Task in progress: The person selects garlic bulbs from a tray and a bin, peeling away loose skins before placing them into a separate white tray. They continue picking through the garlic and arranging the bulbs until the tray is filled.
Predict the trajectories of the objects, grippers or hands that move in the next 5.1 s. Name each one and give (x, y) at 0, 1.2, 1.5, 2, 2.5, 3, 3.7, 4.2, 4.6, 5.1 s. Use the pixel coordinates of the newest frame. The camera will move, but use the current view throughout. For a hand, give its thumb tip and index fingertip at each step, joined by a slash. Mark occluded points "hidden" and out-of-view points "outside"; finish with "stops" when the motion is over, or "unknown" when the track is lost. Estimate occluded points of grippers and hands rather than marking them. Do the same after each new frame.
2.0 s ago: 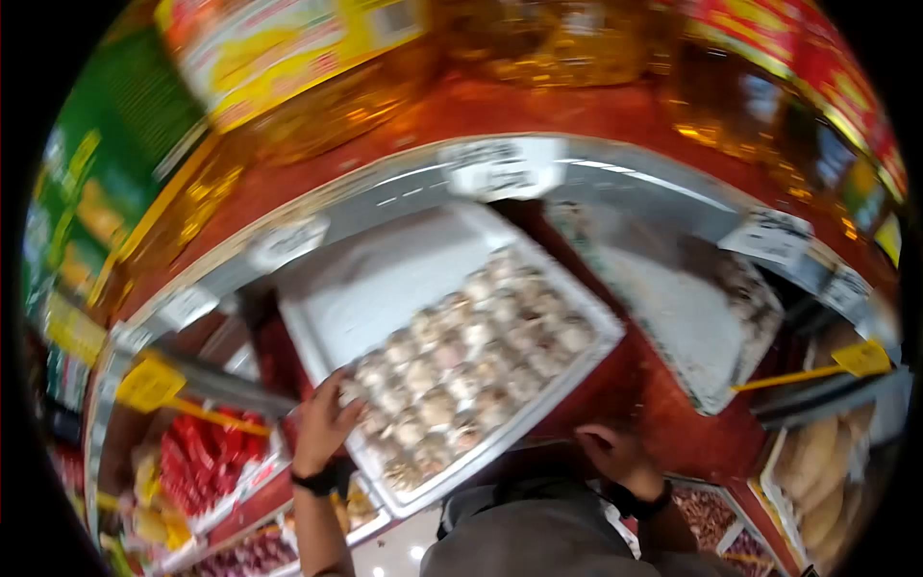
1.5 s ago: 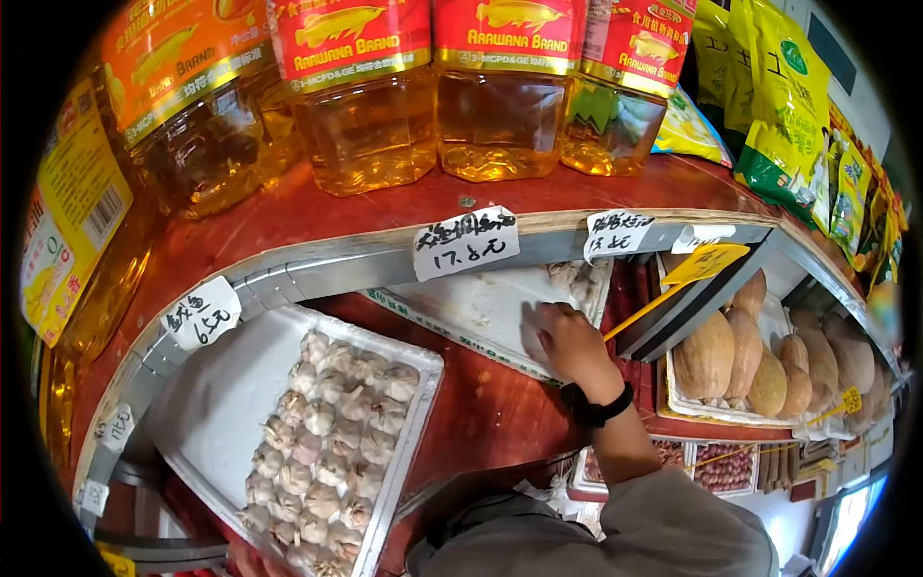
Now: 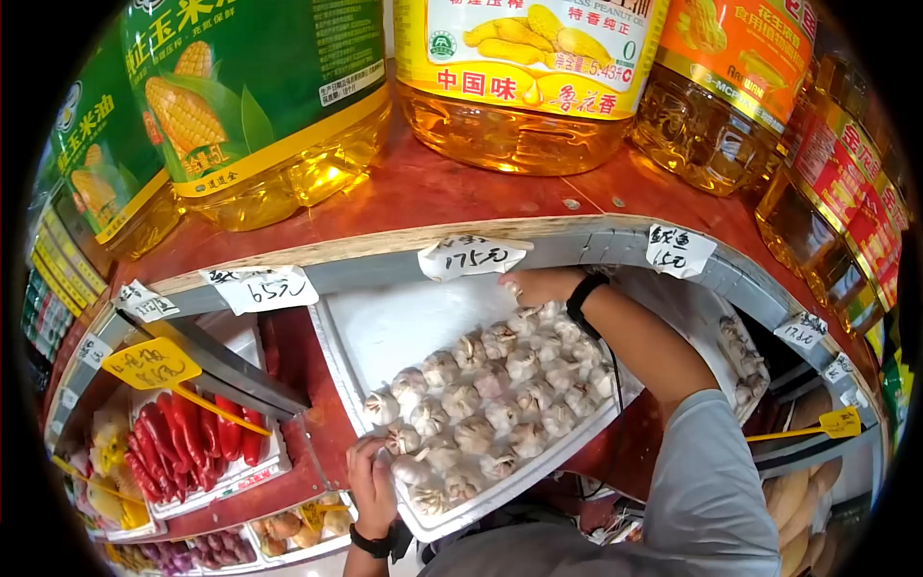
garlic bulb with loose skin: hidden hidden hidden hidden (491, 291) (484, 281) (499, 454) (518, 459) (542, 489) (507, 574)
left hand: (380, 459)/(384, 442) (377, 457)/(378, 443) (389, 456)/(393, 446) (387, 458)/(395, 452) (387, 456)/(397, 450) (382, 460)/(390, 452) (515, 476)/(489, 426) (524, 474)/(501, 427) (552, 507)/(539, 451) outside/(509, 555)
right hand: (520, 290)/(504, 283) (733, 319)/(742, 311) (693, 272)/(691, 255) (508, 269)/(500, 255) (504, 290)/(482, 269) (489, 304)/(472, 279) (509, 427)/(483, 422) (542, 479)/(530, 460) (575, 491)/(566, 488) outside/(605, 574)

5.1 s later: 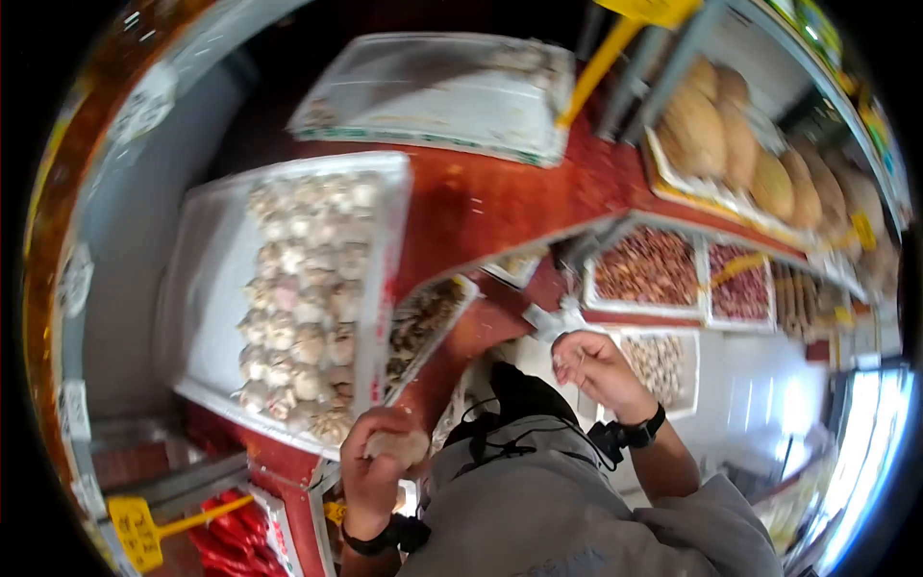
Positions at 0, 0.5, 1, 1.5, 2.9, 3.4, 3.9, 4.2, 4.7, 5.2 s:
garlic bulb with loose skin: (397, 447) (484, 474) (630, 457) (599, 443) (269, 217) (267, 241) (256, 235) stops
left hand: (384, 450)/(401, 422) (548, 465)/(539, 463) (695, 440)/(669, 448) (663, 422)/(647, 419) (271, 449)/(277, 443) (289, 442)/(294, 436) (291, 438)/(292, 431) (290, 444)/(298, 440) (273, 437)/(287, 434) unknown
right hand: (568, 350)/(555, 348) (627, 430)/(628, 428) (650, 403)/(650, 397) (676, 401)/(673, 397) (244, 254)/(223, 235) (245, 257)/(232, 254) (211, 235)/(211, 231) (306, 75)/(304, 69) (485, 59)/(526, 35) unknown

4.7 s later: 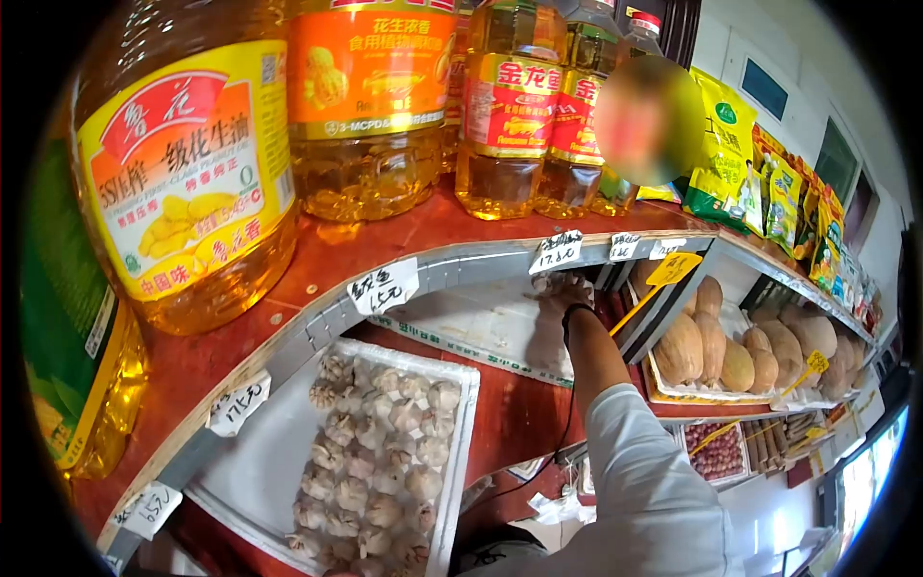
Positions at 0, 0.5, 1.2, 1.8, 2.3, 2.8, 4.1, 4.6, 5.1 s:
white garlic bulb: hidden hidden (516, 276) (327, 525) (302, 418) (304, 413) hidden hidden (313, 417)
plump white garlic bulb: hidden hidden hidden (306, 559) (283, 548) (278, 557) (294, 450) (302, 443) (302, 443)

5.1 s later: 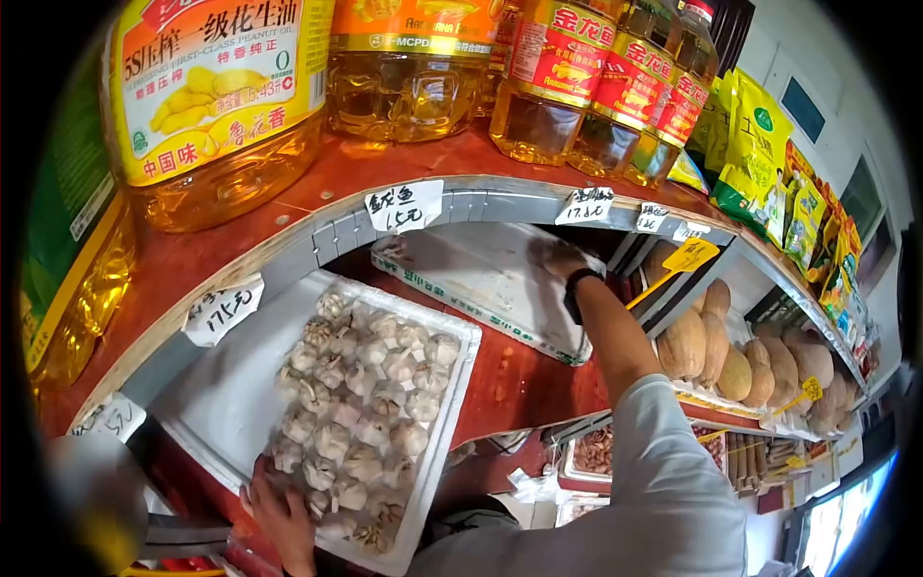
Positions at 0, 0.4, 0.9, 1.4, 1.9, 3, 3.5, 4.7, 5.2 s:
off-white garlic bulb: hidden hidden hidden hidden (334, 340) (242, 425) (259, 439) stops
left hand: (290, 485)/(262, 457) (288, 483)/(260, 457) (285, 483)/(259, 457) (288, 481)/(261, 459) (290, 483)/(261, 459) (282, 483)/(227, 463) (278, 481)/(229, 463) (276, 481)/(244, 460) (276, 482)/(245, 461)
right hand: (531, 255)/(537, 245) (557, 271)/(549, 253) (537, 263)/(539, 247) (535, 248)/(540, 241) (352, 346)/(327, 338) (239, 437)/(240, 425) (250, 437)/(242, 433) (390, 251)/(382, 243) (386, 250)/(388, 241)

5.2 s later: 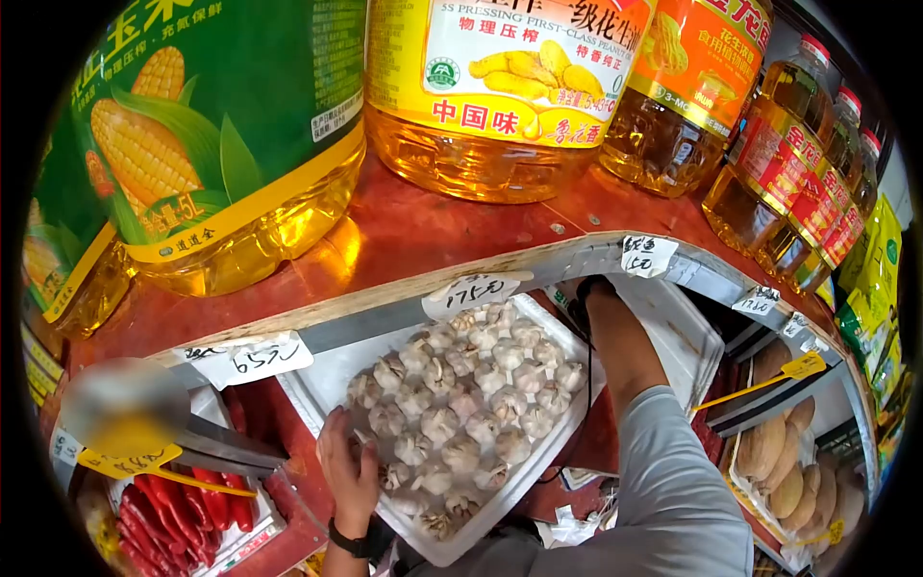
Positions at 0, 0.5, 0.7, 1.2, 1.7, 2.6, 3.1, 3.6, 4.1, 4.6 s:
small ragged garlic bulb: hidden (559, 278) (487, 351) (355, 453) (357, 450) (375, 438) (347, 416) (351, 405) (342, 414) (348, 412)
left hand: (369, 443)/(345, 412) (364, 444)/(351, 419) (362, 451)/(350, 425) (364, 470)/(327, 443) (362, 472)/(341, 443) (383, 460)/(347, 422) (356, 436)/(329, 401) (325, 434)/(309, 415) (307, 440)/(305, 428) (330, 424)/(323, 407)
right hand: (548, 264)/(550, 256) (553, 269)/(546, 268) (480, 341)/(465, 337) (335, 444)/(330, 434) (373, 462)/(356, 435) (372, 444)/(380, 434) (348, 428)/(347, 409) (346, 430)/(331, 402) (345, 431)/(322, 413) (356, 416)/(344, 404)

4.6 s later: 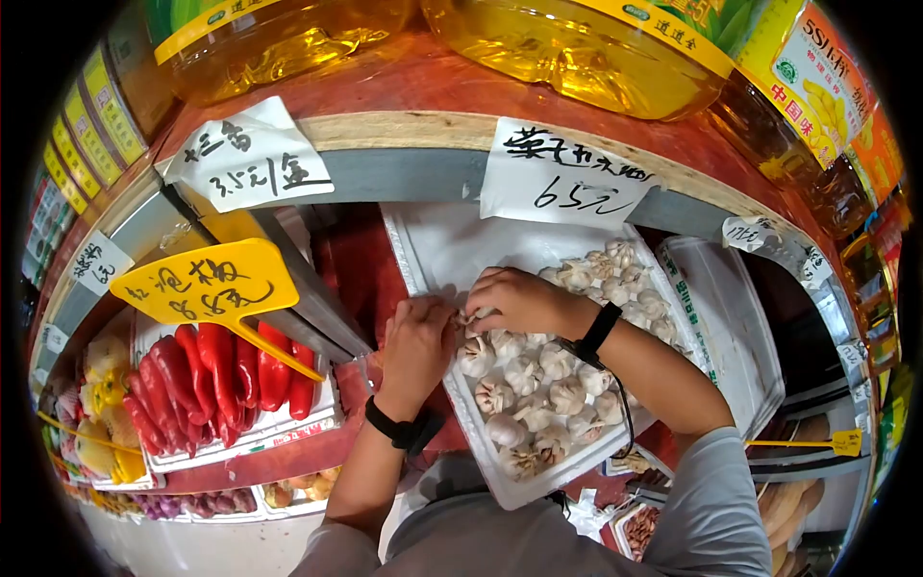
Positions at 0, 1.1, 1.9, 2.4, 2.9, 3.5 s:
left hand: (450, 325)/(449, 305) (464, 327)/(453, 302) (468, 331)/(465, 298) (465, 333)/(467, 302) (469, 331)/(468, 299) (459, 326)/(457, 298)

